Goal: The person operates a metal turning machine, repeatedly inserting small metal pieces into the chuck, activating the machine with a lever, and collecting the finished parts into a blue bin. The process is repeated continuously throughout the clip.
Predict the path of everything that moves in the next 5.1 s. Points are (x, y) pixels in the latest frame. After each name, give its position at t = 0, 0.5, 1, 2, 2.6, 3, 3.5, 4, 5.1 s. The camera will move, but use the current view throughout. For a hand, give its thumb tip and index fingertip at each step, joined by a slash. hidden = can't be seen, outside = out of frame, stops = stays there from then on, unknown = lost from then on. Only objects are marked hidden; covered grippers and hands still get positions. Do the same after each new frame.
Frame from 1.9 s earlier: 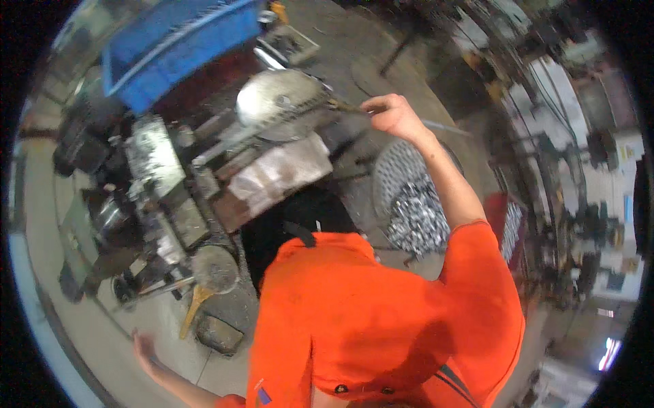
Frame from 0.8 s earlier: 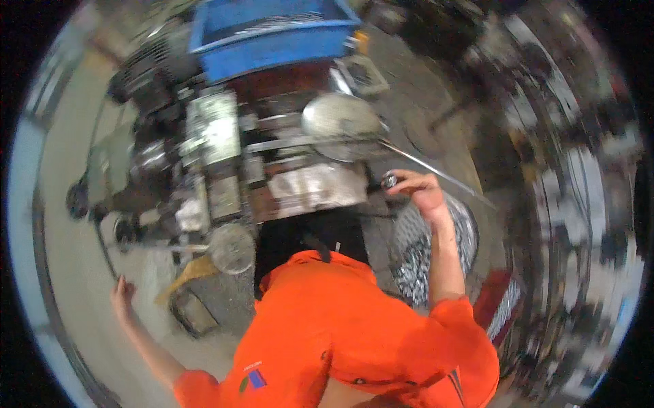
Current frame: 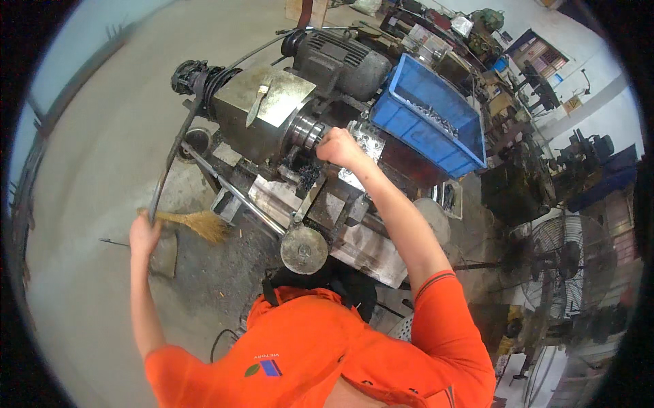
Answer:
long curved metal lever: (159, 189) (139, 174) (141, 146) (146, 161) (146, 161) (146, 161) (146, 161) (146, 161) (140, 168)
steel feed lever on round disc: (455, 301) (455, 301) (455, 301) (425, 308) (406, 306) (432, 304) (459, 300) stops
steel tool holder block: (366, 150) (366, 150) (366, 150) (341, 154) (354, 154) (350, 154) (360, 155) stops
left hand: (158, 221)/(149, 218) (123, 212)/(117, 214) (131, 165)/(127, 156) (199, 157)/(198, 167) (205, 156)/(203, 165) (203, 158)/(201, 171) (214, 198)/(204, 196) (220, 211)/(212, 205) (134, 192)/(129, 202)
right hand: (324, 150)/(324, 147) (323, 144)/(331, 145) (353, 175)/(353, 163) (420, 335)/(423, 336) (391, 338)/(391, 337) (431, 330)/(438, 326) (417, 308)/(433, 296) (411, 299)/(414, 288) (315, 149)/(321, 142)

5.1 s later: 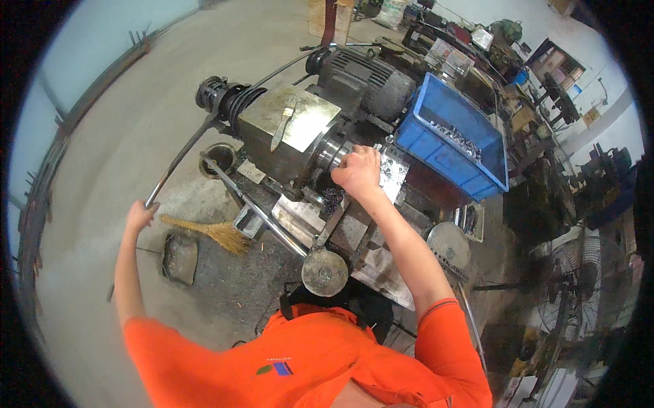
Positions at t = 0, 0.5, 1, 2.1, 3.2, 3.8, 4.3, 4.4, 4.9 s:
long curved metal lever: (163, 180) (186, 187) (192, 175) (193, 149) (192, 151) (194, 164) (187, 193) (186, 194) (184, 199)
small shiny metal piece: hidden hidden hidden hidden hidden hidden (361, 164) (350, 163) (348, 163)
left hand: (157, 202)/(151, 211) (181, 219)/(172, 221) (190, 202)/(190, 202) (180, 186)/(178, 185) (180, 187)/(179, 184) (188, 195)/(187, 191) (181, 229)/(171, 216) (179, 239)/(168, 230) (181, 238)/(172, 233)
right hand: (339, 172)/(345, 164) (339, 175)/(346, 168) (413, 153)/(418, 150) (426, 365)/(425, 367) (420, 360)/(424, 360) (437, 353)/(437, 352) (374, 198)/(366, 177) (358, 185)/(354, 172) (351, 178)/(348, 175)

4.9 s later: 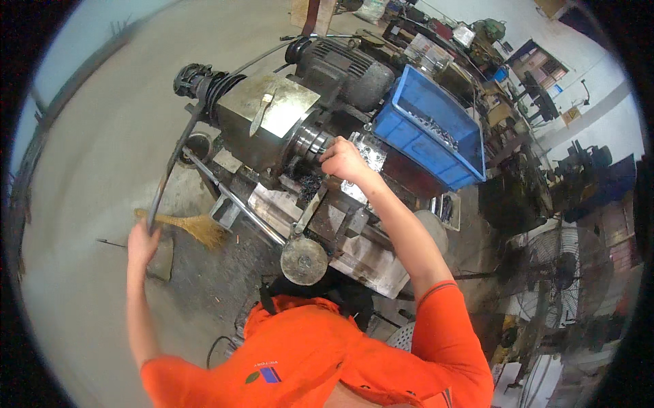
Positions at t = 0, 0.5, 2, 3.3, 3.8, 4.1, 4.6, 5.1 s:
long curved metal lever: (160, 190) (156, 176) (144, 162) (144, 162) (144, 162) (144, 162) (144, 162) (154, 165)
steel feed lever on round disc: hidden hidden (443, 316) (450, 311) (459, 312) stops
steel tool holder block: (366, 163) (366, 163) (346, 166) (352, 166) (363, 166) stops
left hand: (157, 231)/(148, 226) (140, 227)/(134, 226) (193, 170)/(193, 175) (212, 163)/(211, 178) (219, 209)/(209, 204) (224, 218)/(217, 214) (195, 191)/(193, 183) (141, 200)/(133, 212)
right hand: (329, 166)/(326, 162) (326, 154)/(334, 155) (442, 332)/(447, 331) (448, 319)/(459, 314) (410, 320)/(419, 310) (411, 306)/(415, 296) (385, 205)/(387, 190) (315, 165)/(319, 160)

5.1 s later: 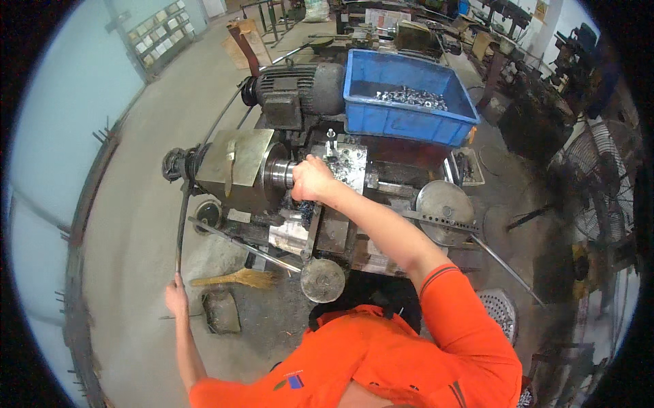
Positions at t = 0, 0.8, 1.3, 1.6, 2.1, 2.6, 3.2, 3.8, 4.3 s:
long curved metal lever: (180, 243) (189, 233) (180, 215) (173, 214) (185, 226) (189, 241) (189, 259) (186, 243) (160, 234)
small shiny metal piece: hidden hidden hidden hidden hidden (489, 275) (307, 172) stops
left hand: (180, 274)/(179, 286) (195, 257)/(194, 256) (183, 248)/(185, 247) (173, 247)/(176, 246) (188, 252)/(189, 256) (196, 256)/(197, 258) (201, 286)/(198, 288) (190, 288)/(185, 286) (157, 256)/(155, 253)
right hand: (303, 190)/(306, 183) (415, 155)/(412, 128) (501, 322)/(502, 321) (478, 335)/(483, 326) (481, 333)/(486, 331) (486, 284)/(484, 276) (315, 183)/(316, 175) (305, 176)/(314, 172) (323, 181)/(326, 174)

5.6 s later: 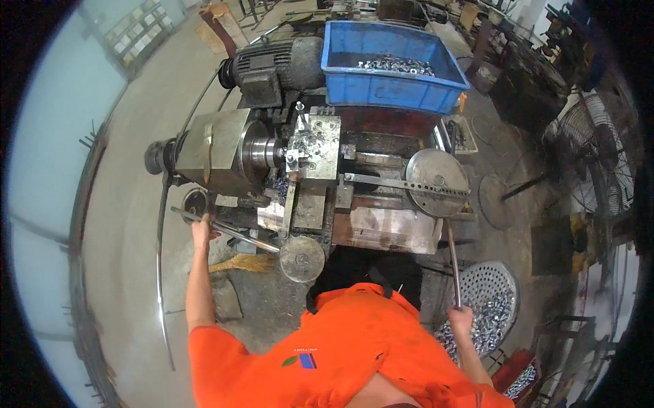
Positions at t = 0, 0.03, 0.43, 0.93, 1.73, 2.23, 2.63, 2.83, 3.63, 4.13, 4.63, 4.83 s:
long curved metal lever: (159, 240) (159, 240) (159, 240) (159, 240) (159, 240) (158, 235) (159, 239) (163, 241) (174, 225) (164, 219) (160, 219) (169, 227)
steel feed lever on round disc: (455, 267) (453, 267) (449, 268) (508, 240) stops
left hand: (207, 214)/(212, 220) (206, 214)/(211, 220) (206, 214)/(211, 224) (211, 211)/(218, 219) (246, 252)/(239, 246) (174, 234)/(171, 228) (157, 267)/(160, 277) (158, 270)/(166, 278) (184, 253)/(184, 252) (171, 250)/(175, 247) (168, 247)/(171, 250) (176, 253)/(180, 254)
right hand: (454, 308)/(454, 312) (450, 309)/(449, 314) (444, 313)/(442, 314) (509, 247)/(519, 239) (457, 248)/(458, 234) (316, 150)/(309, 140) (272, 164)/(278, 156) (271, 171)/(274, 161) (368, 90)/(367, 68) (510, 278)/(513, 274) (483, 304)/(488, 301) (482, 301)/(487, 302)

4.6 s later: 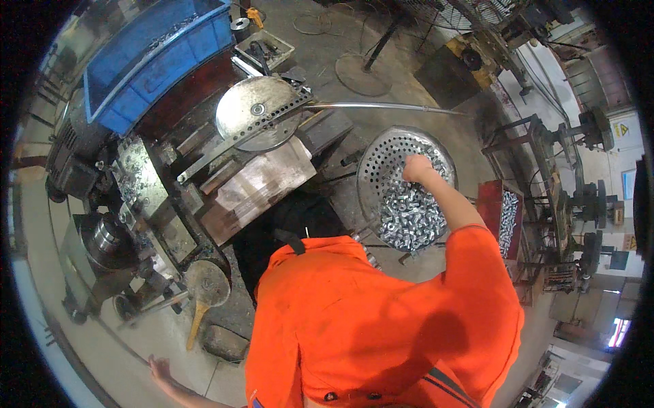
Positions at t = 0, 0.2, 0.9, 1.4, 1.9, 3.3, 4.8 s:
long curved metal lever: (123, 344) (131, 344) (141, 344) (152, 353) (147, 347) (136, 360) (136, 360)
steel tool holder block: (141, 178) (141, 178) (141, 178) (141, 178) (141, 178) (172, 155) (165, 163)
small shiny metal piece: hidden hidden (180, 165) (134, 195) hidden (134, 204) (134, 204)
left hand: (148, 357)/(151, 356) (153, 356)/(157, 354) (165, 358)/(161, 360) (183, 367)/(182, 372) (181, 372)/(182, 376) (143, 319)/(146, 319) (136, 312)/(144, 309)
right hand: (409, 174)/(411, 167) (406, 171)/(412, 168) (186, 182)/(173, 189) (134, 217)/(130, 217) (127, 220)/(128, 213) (401, 122)/(405, 118) (382, 119)/(383, 97)

